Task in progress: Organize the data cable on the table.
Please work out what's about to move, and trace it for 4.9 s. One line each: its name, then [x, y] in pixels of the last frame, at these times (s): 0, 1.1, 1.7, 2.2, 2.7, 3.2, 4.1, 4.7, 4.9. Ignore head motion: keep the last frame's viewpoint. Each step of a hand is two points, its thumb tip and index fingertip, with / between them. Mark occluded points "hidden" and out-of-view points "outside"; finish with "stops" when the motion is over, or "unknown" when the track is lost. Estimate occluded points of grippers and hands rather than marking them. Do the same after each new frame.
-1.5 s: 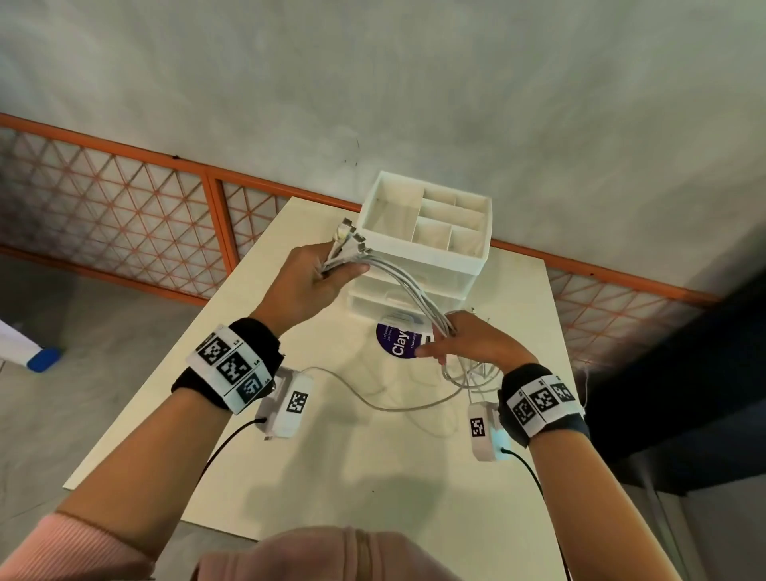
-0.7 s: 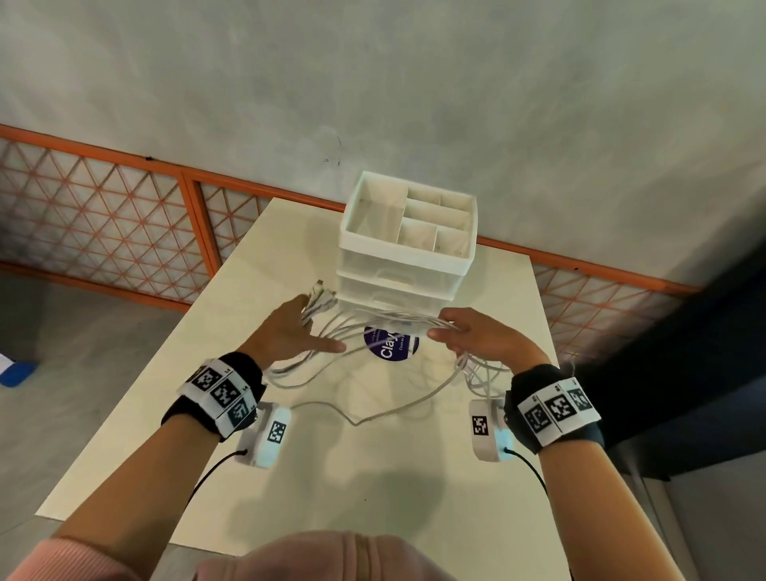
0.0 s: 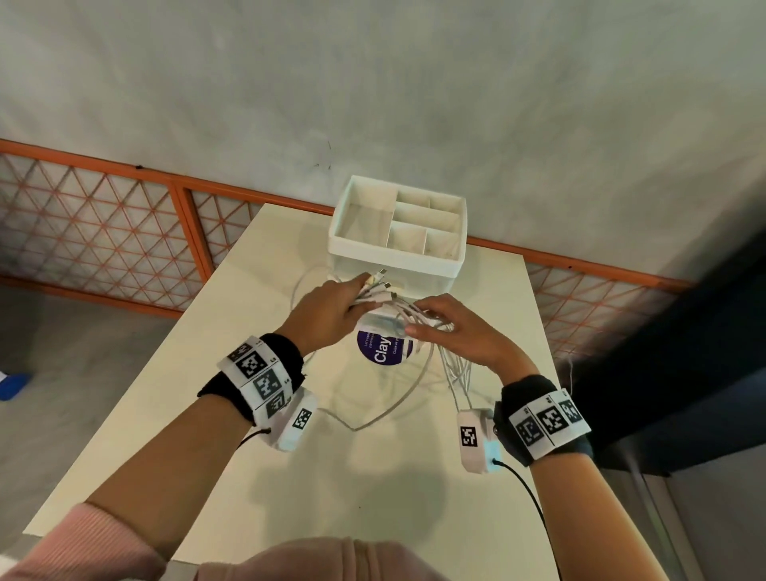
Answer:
bundle of white data cables: [395, 304] [381, 279] [374, 263] [387, 290] [373, 287] [376, 261] [388, 267] [383, 258] [390, 258]
left hand: [379, 300]/[372, 281] [341, 263]/[341, 235] [319, 241]/[315, 206] [355, 278]/[367, 254] [320, 272]/[333, 245] [318, 240]/[324, 203] [331, 246]/[341, 209] [305, 224]/[301, 187] [310, 225]/[311, 188]
right hand: [406, 326]/[403, 314] [428, 325]/[436, 312] [456, 349]/[469, 308] [426, 316]/[416, 307] [445, 342]/[464, 371] [447, 327]/[439, 293] [421, 394]/[457, 319] [485, 359]/[474, 354] [479, 359]/[477, 354]

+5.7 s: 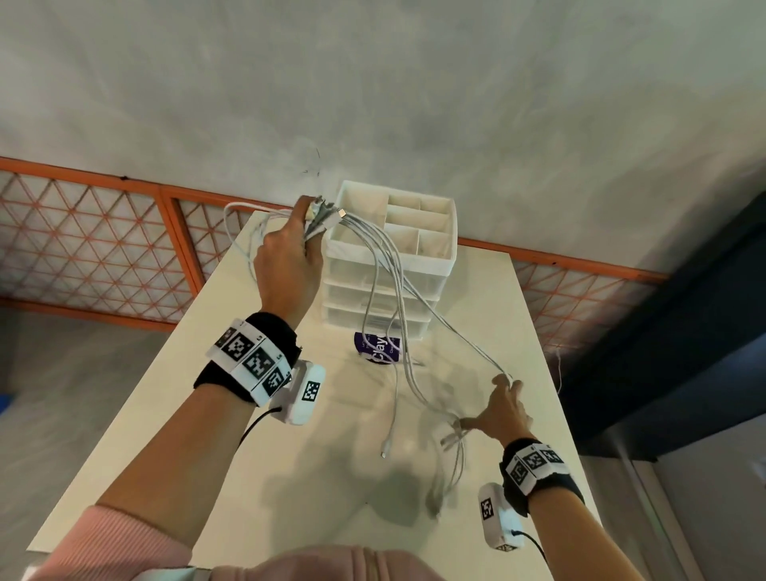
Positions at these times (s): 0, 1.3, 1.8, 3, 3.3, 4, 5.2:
bundle of white data cables: [388, 254] [413, 276] [405, 313] [399, 302] [412, 297] [388, 386] [379, 348]
left hand: [312, 232]/[302, 197] [362, 257]/[355, 222] [314, 287]/[290, 252] [373, 284]/[368, 300] [392, 278]/[390, 291] [401, 318]/[399, 293] [406, 270]/[417, 282]
right hand: [455, 425]/[490, 382] [431, 280]/[418, 321] [444, 345]/[458, 360] [445, 381]/[455, 377] [444, 371]/[450, 371] [471, 364]/[461, 356] [433, 241]/[401, 255]

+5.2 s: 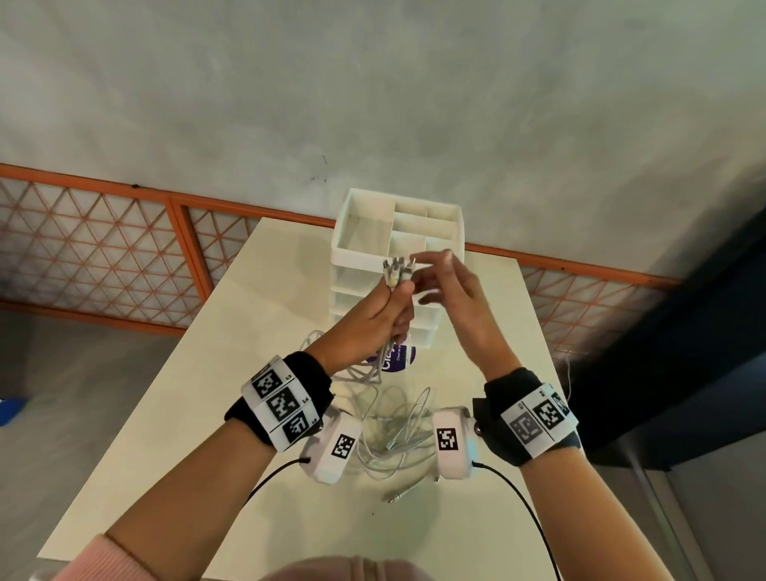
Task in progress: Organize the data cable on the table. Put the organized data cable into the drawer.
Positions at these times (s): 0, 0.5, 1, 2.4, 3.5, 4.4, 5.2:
bundle of white data cables: [385, 359] [406, 363] [407, 375] [391, 369] [367, 347] [385, 358] [404, 332]
left hand: [413, 281]/[424, 293] [338, 291]/[319, 285] [389, 295]/[410, 307] [401, 310]/[401, 334] [347, 252]/[352, 276] [379, 267]/[380, 290] [421, 294]/[419, 321]
right hand: [440, 252]/[408, 265] [393, 285]/[392, 320] [397, 283]/[410, 322] [390, 286]/[387, 306] [374, 356]/[360, 383] [419, 324]/[420, 348] [419, 313]/[443, 295]

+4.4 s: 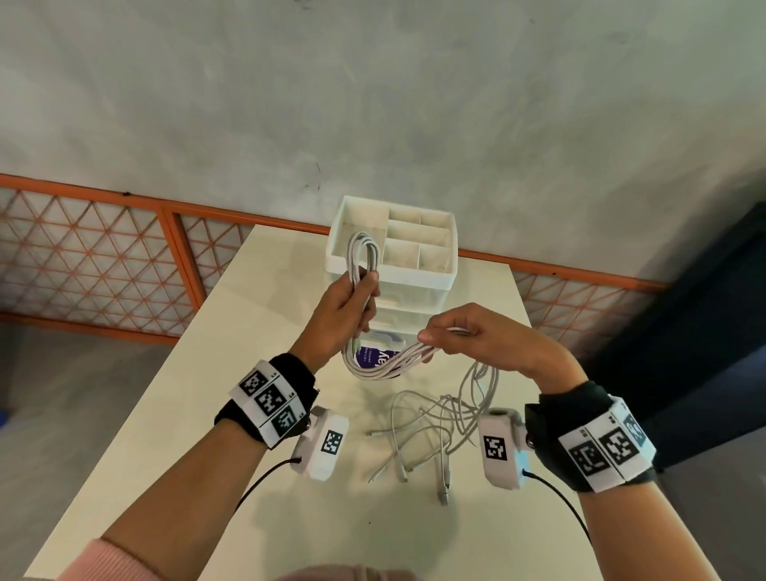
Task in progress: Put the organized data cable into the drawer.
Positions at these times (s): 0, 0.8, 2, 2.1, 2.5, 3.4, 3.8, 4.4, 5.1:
bundle of white data cables: [381, 365] [400, 339] [391, 328] [393, 331] [394, 331] [342, 302] [331, 301] [333, 296] [384, 309]
left hand: [374, 275]/[376, 297] [416, 301]/[414, 328] [397, 310]/[394, 341] [408, 311]/[407, 349] [412, 312]/[409, 340] [347, 274]/[360, 296] [306, 254]/[321, 265] [310, 244]/[326, 259] [391, 273]/[394, 297]
right hand: [414, 332]/[416, 355] [414, 320]/[438, 302] [428, 301]/[416, 337] [424, 297]/[406, 340] [414, 290]/[383, 313] [362, 338]/[352, 344] [393, 356]/[370, 330] [401, 344]/[380, 327] [410, 313]/[419, 301]

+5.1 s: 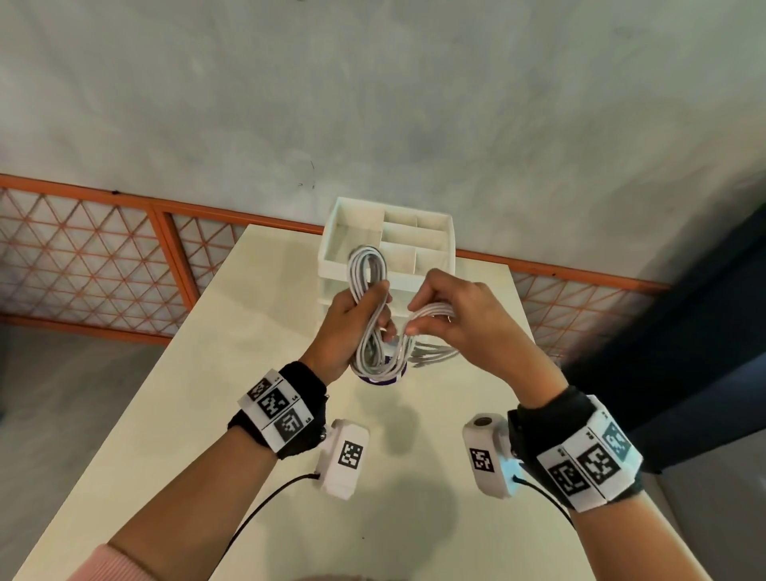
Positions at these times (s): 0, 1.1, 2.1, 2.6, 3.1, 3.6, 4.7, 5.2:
bundle of white data cables: [377, 321] [392, 350] [385, 341] [387, 341] [387, 335] [392, 337] [378, 365] [384, 382]
left hand: [385, 282]/[387, 308] [413, 319]/[404, 351] [396, 316]/[399, 350] [409, 313]/[420, 329] [404, 304]/[420, 323] [404, 313]/[418, 334] [380, 278]/[370, 315] [380, 285]/[368, 329]
right hand: [403, 326]/[414, 313] [429, 303]/[445, 329] [432, 308]/[424, 315] [405, 331]/[400, 327] [406, 308]/[392, 320] [372, 368]/[373, 333] [364, 403]/[351, 398] [360, 400]/[383, 415]

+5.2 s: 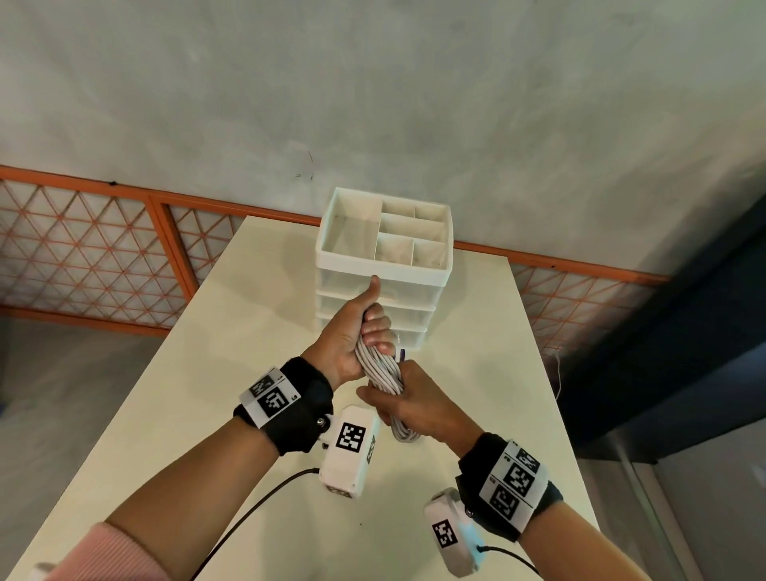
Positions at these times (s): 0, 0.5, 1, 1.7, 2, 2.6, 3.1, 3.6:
bundle of white data cables: [381, 371] [385, 379] [421, 377] [400, 325] [379, 321] [383, 325] [381, 317] [391, 317]
translucent plastic drawer: [402, 319] [402, 319] [402, 319] [364, 317] [355, 310] [353, 306] [350, 304] [360, 302]
left hand: [377, 275]/[364, 319] [386, 304]/[370, 336] [359, 300]/[368, 316] [359, 339]/[378, 349] stops
right hand: [357, 389]/[379, 404] [361, 389]/[387, 415] [403, 377]/[419, 407] [385, 316]/[389, 343] [360, 318]/[376, 341] [364, 314]/[368, 327] [367, 315]/[402, 296] [399, 341]/[421, 315]

